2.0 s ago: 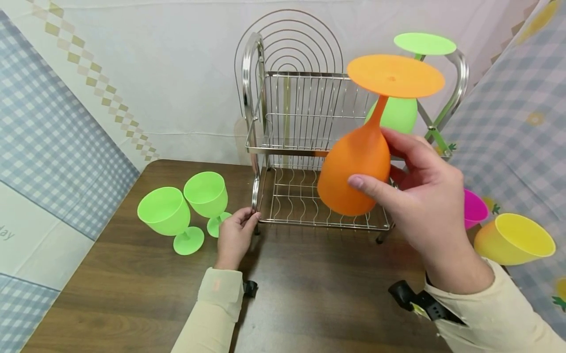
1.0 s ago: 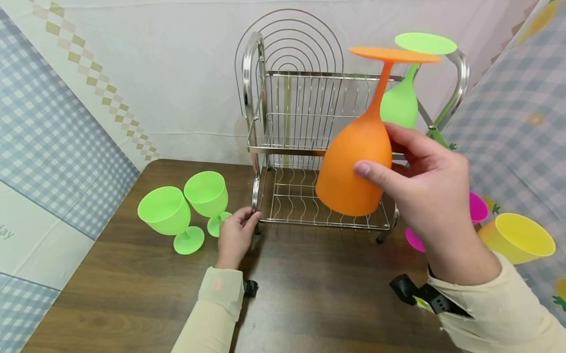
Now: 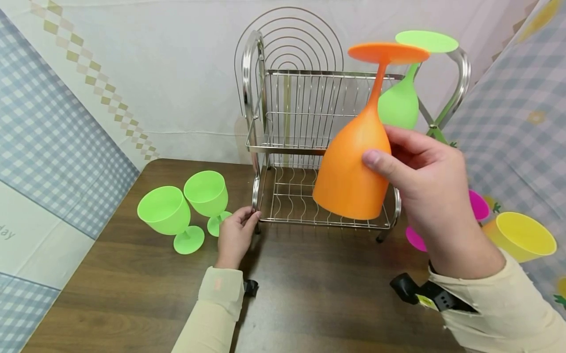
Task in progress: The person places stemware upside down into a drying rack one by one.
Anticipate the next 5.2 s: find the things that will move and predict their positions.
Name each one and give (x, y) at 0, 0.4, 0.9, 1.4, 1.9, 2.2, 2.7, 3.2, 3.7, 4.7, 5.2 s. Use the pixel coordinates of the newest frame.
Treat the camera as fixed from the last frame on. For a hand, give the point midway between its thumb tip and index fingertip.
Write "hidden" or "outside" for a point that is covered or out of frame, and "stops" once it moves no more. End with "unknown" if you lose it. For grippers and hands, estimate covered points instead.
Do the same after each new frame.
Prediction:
orange plastic goblet: (361, 145) (361, 142) (360, 131) (361, 124) (362, 117) (363, 110) (365, 103) (366, 96) (364, 94) (358, 96) (354, 95)
right hand: (371, 140) (370, 136) (368, 125) (369, 117) (370, 111) (371, 105) (374, 96) (373, 91) (370, 91) (362, 91) (359, 88)

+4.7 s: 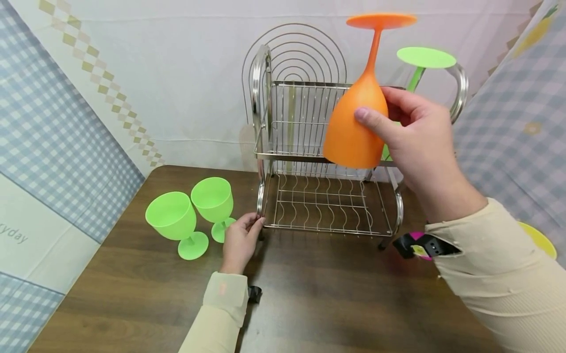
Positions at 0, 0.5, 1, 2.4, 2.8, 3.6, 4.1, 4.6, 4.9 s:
orange plastic goblet: (361, 107) (357, 106) (356, 106) (355, 106) (357, 105) (352, 101) (351, 99) (347, 105) (345, 109)
right hand: (364, 102) (361, 100) (359, 99) (358, 98) (361, 94) (356, 91) (354, 88) (349, 96) (347, 100)

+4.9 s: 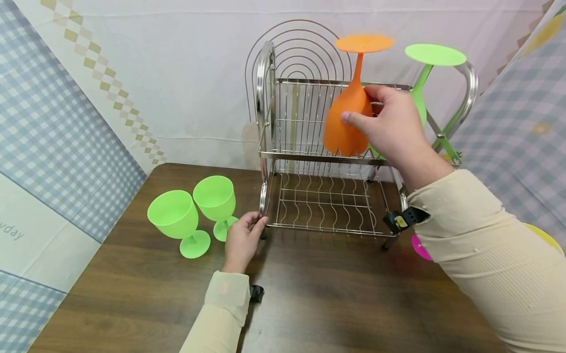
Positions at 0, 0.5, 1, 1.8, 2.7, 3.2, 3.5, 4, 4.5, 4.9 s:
left hand: (269, 217) (270, 217) (270, 217) (269, 217) (270, 217) (269, 216) (268, 216) (260, 225) (236, 235) (229, 213)
right hand: (353, 98) (358, 101) (365, 103) (371, 115) (389, 200) (385, 214) (393, 213) (393, 212) (393, 211) (387, 211)

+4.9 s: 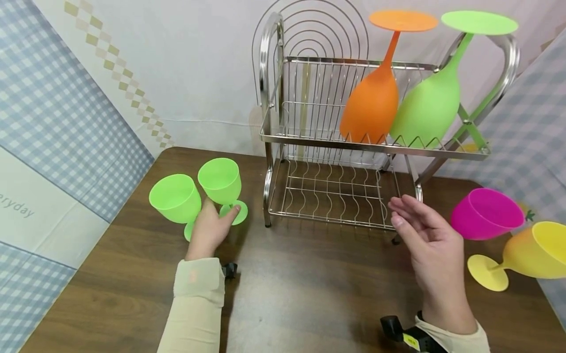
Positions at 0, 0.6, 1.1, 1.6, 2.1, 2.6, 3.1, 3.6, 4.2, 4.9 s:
green plastic goblet: (223, 188) (225, 189) (230, 196) (240, 203) (248, 199) (263, 201) (270, 199) (284, 204) (304, 205) (348, 231)
left hand: (233, 201) (221, 183) (227, 187) (229, 186) (235, 188) (247, 188) (250, 188) (261, 194) (278, 197) (316, 215)
right hand: (399, 206) (391, 208) (389, 209) (386, 210) (377, 214) (368, 217) (360, 218) (342, 227) (314, 241) (346, 233)

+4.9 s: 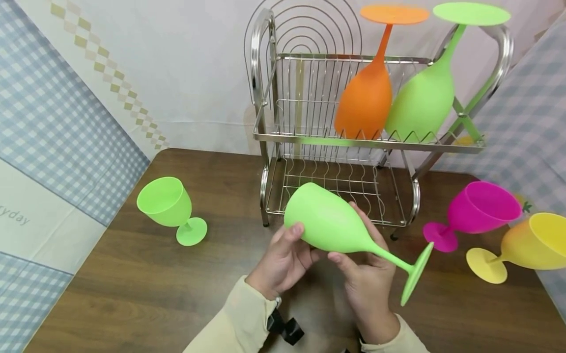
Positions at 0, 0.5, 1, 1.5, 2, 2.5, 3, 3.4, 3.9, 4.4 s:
green plastic goblet: (345, 228) (345, 233) (364, 221) (366, 216) (356, 225) (351, 231) (356, 231) (367, 229) (376, 202) (384, 158)
left hand: (313, 213) (315, 218) (310, 213) (263, 190) (268, 201) stops
right hand: (343, 230) (347, 233) (368, 226) (369, 218) (360, 226) (360, 227) (364, 228) (375, 224) (378, 203) (384, 164)

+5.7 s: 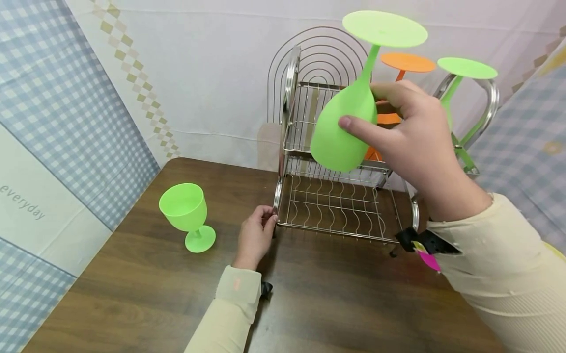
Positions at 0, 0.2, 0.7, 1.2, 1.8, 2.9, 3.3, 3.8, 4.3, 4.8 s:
green plastic goblet: (353, 110) (349, 107) (346, 105) (343, 100) (338, 98) (327, 113) stops
right hand: (351, 107) (348, 105) (345, 101) (343, 92) (340, 88) (330, 100) (331, 101) (332, 102) (351, 117) (386, 169)

